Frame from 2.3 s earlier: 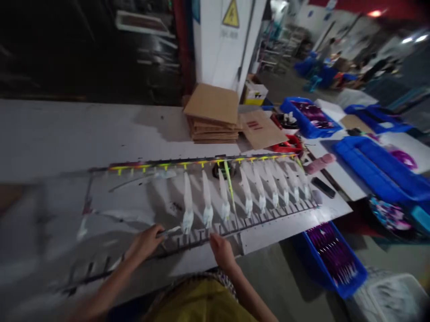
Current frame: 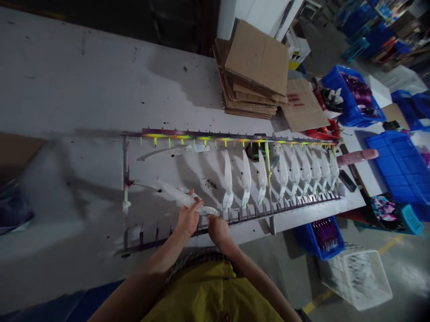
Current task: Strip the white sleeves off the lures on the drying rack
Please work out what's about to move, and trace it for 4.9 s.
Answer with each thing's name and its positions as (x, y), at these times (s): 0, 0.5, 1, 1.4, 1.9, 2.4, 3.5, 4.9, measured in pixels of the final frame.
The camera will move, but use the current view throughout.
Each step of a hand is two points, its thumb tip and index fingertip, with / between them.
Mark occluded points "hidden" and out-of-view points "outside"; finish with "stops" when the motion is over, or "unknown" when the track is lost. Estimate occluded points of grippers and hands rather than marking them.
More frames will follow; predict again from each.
white curved lure: (186, 199) (187, 200) (204, 181) (205, 176) (207, 183) stops
white curved lure: (152, 186) (152, 186) (152, 186) (152, 186) (171, 196) (170, 199) (158, 206) (159, 201)
left hand: (202, 201)/(194, 192) (205, 206)/(199, 199) (212, 184)/(210, 183) (213, 181)/(211, 180) (180, 188)/(172, 185) (179, 193)/(176, 197) (164, 214)/(163, 206) (168, 207)/(167, 199)

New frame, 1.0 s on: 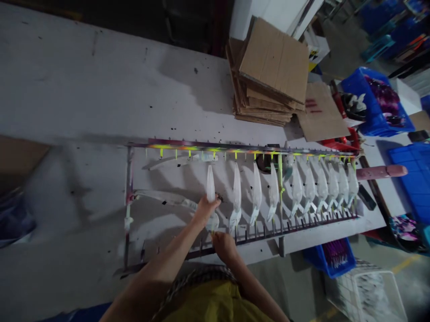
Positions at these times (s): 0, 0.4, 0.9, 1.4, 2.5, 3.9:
white curved lure: (168, 199) (168, 199) (176, 210) (175, 215) (162, 221) (163, 217)
left hand: (220, 201)/(218, 199) (221, 197)/(219, 196) (186, 207)/(177, 202) (185, 213)/(181, 217) (168, 238)/(167, 227) (172, 228)/(172, 219)

